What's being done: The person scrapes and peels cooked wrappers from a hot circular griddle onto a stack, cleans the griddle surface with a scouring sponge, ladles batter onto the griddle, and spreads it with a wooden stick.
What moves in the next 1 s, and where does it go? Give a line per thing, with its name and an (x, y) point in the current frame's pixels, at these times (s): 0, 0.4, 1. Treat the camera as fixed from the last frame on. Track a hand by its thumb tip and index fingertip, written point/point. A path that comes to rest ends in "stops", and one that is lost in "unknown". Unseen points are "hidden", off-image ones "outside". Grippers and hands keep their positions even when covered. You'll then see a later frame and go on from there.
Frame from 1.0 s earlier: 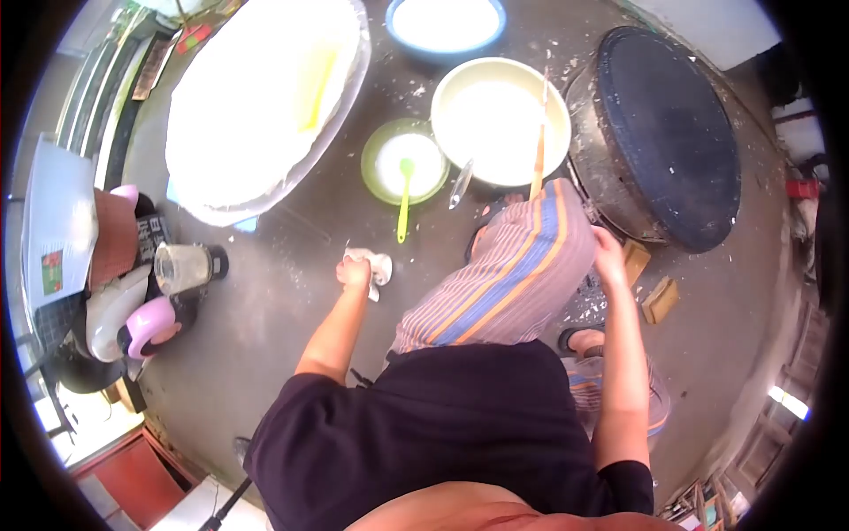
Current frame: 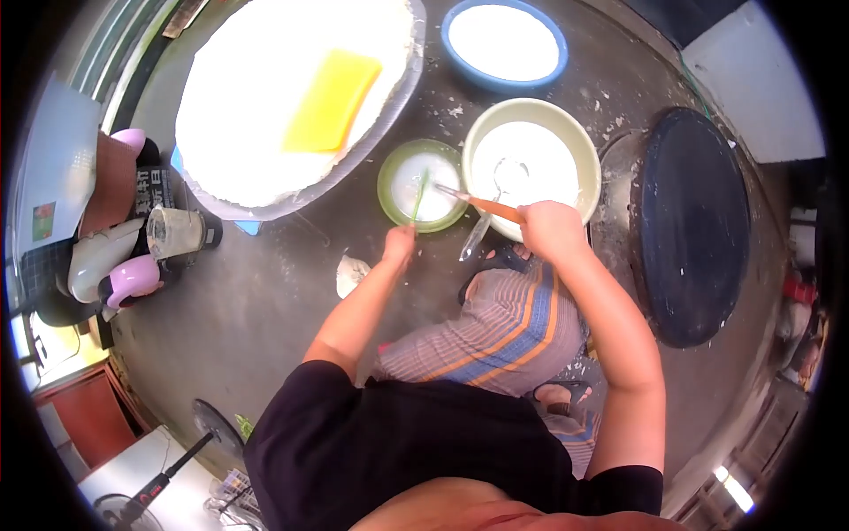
flat wooden stick: (491, 207) (470, 205) (469, 203)
right hand: (530, 228)/(527, 216) (512, 229)/(510, 214) (512, 223)/(498, 209)

